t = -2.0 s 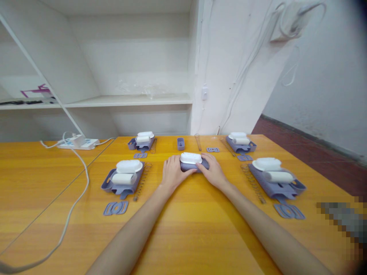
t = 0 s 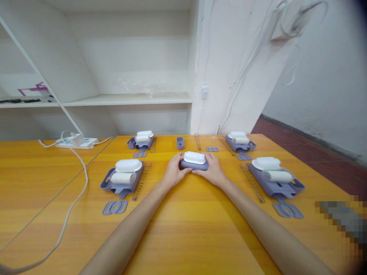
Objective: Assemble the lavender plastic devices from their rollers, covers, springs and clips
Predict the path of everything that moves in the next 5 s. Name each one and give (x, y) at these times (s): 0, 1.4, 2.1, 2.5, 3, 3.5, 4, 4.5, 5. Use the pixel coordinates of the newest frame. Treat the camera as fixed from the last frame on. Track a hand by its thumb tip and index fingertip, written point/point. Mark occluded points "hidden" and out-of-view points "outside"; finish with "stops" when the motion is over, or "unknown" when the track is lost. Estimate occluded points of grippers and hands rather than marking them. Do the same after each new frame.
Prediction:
flat lavender slotted clip: (212, 149) (212, 149) (212, 149) (212, 149) (212, 149) (211, 151) (211, 152) (212, 155) (214, 157)
right hand: (194, 171)/(200, 155) (214, 152)/(209, 153) (212, 152)/(208, 154) (212, 154)/(210, 152) (211, 154)/(209, 150) (212, 154)/(210, 153) (212, 154)/(210, 154) (212, 155)/(210, 156) (214, 159)/(213, 153)

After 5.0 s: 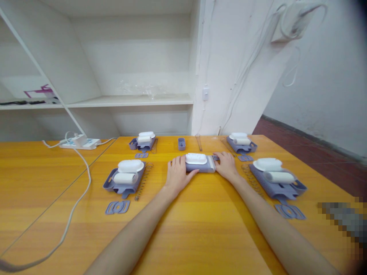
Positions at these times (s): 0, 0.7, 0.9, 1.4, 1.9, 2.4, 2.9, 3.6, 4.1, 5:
lavender device with white cover and roller: (198, 163) (199, 163) (199, 163) (199, 163) (199, 163) (195, 159) stops
flat lavender slotted clip: (216, 157) (218, 158) (218, 157) (222, 157) (218, 158) (218, 154) (197, 162) hidden hidden hidden
metal coil spring: (199, 143) (199, 143) (199, 143) (199, 143) (199, 143) (199, 143) (199, 143) (199, 143) (199, 143) (211, 144)
left hand: (198, 170)/(187, 157) (198, 170)/(187, 157) (198, 170)/(187, 157) (198, 170)/(187, 157) (198, 170)/(187, 157) (193, 166)/(183, 155) (196, 171)/(200, 168) (192, 168)/(196, 166) stops
right hand: (216, 160)/(214, 154) (216, 158)/(216, 156) (219, 156)/(217, 154) (223, 154)/(223, 155) (220, 155)/(219, 151) (221, 155)/(217, 151) (202, 163)/(196, 153) (208, 156)/(204, 149) (205, 145)/(202, 150) (211, 153)/(213, 154)

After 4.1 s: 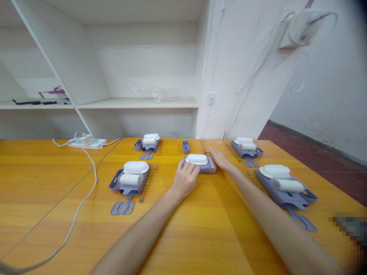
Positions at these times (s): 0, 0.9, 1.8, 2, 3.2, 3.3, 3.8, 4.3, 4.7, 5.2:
lavender device with white cover and roller: (198, 163) (198, 162) (199, 162) (198, 162) (192, 155) stops
flat lavender slotted clip: hidden hidden hidden hidden (201, 171) (201, 171) (200, 169) (192, 164) stops
metal coil spring: (204, 145) (216, 148) (220, 154) (223, 159) (219, 157) (218, 158) (217, 157) (213, 158) stops
left hand: (196, 171)/(200, 169) (196, 171)/(199, 169) (198, 173)/(200, 173) (201, 177)/(206, 175) (198, 174)/(199, 173) (199, 174)/(199, 174) (198, 170)/(200, 170) (192, 163)/(192, 160) (199, 169)/(196, 163) (192, 162)/(191, 157)
right hand: (210, 149)/(207, 153) (216, 157)/(217, 158) (238, 150)/(232, 155) (243, 151)/(235, 156) (216, 154)/(217, 157) (215, 154)/(215, 157) (215, 152)/(215, 157) (208, 159)/(206, 160) (208, 161)/(206, 160) (208, 156)/(205, 158)

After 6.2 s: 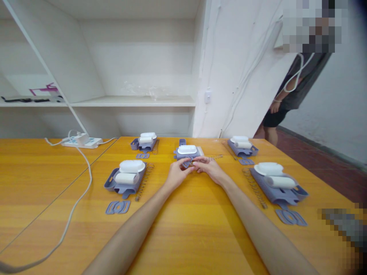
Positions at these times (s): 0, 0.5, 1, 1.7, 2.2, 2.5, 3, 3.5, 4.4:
metal coil spring: (209, 157) (212, 159) (209, 161) (205, 165) (206, 163) (206, 163) (206, 162) (206, 162) (202, 158)
left hand: (195, 168)/(191, 160) (187, 163)/(186, 157) (190, 163)/(188, 158) (189, 161)/(189, 159) (190, 165)/(191, 159) stops

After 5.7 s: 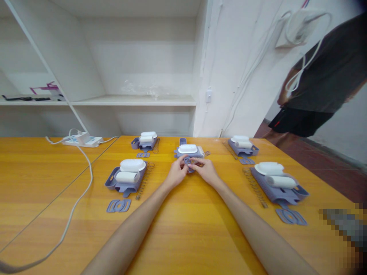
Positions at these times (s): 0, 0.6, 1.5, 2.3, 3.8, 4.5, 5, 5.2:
metal coil spring: (201, 157) (198, 154) hidden hidden (201, 151) (199, 146) (201, 148) (202, 149)
left hand: (190, 165)/(190, 156) (189, 162)/(187, 154) (192, 164)/(191, 155) (192, 166)/(192, 159) (193, 166)/(192, 159) (190, 160)/(188, 162) (188, 158)/(187, 165) (188, 159)/(187, 166)
right hand: (189, 165)/(188, 160) (193, 162)/(192, 162) (194, 163)/(193, 165) (193, 165)/(194, 168) (192, 161)/(191, 160) (200, 160)/(198, 152) (199, 158)/(210, 145) (199, 159)/(209, 144)

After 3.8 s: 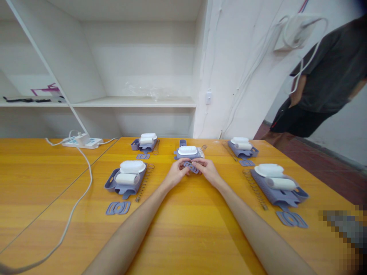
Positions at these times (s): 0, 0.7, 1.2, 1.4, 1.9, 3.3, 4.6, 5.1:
lavender device with white cover and roller: (189, 153) (189, 153) (189, 153) (189, 153) (189, 153) (195, 155) (199, 155) (199, 155)
flat lavender slotted clip: (192, 167) (192, 164) (192, 165) (192, 167) (193, 169) (223, 147) stops
metal coil spring: (201, 153) (199, 148) (201, 149) (202, 151) (203, 155) (215, 148) stops
small lavender oblong holder: (183, 143) (183, 143) (183, 143) (183, 143) (183, 143) (183, 143) (184, 144) (182, 153)
left hand: (193, 168)/(192, 161) (190, 161)/(188, 164) (188, 160)/(187, 166) (188, 161)/(187, 167) (190, 163)/(189, 168) (188, 170)/(190, 157) (185, 154)/(185, 146) (183, 158)/(178, 157)
right hand: (192, 163)/(191, 162) (200, 162)/(198, 154) (199, 159)/(210, 146) (199, 160)/(209, 146) (199, 160)/(201, 149) (205, 155)/(202, 156) (207, 154)/(206, 159) (207, 154)/(204, 160)

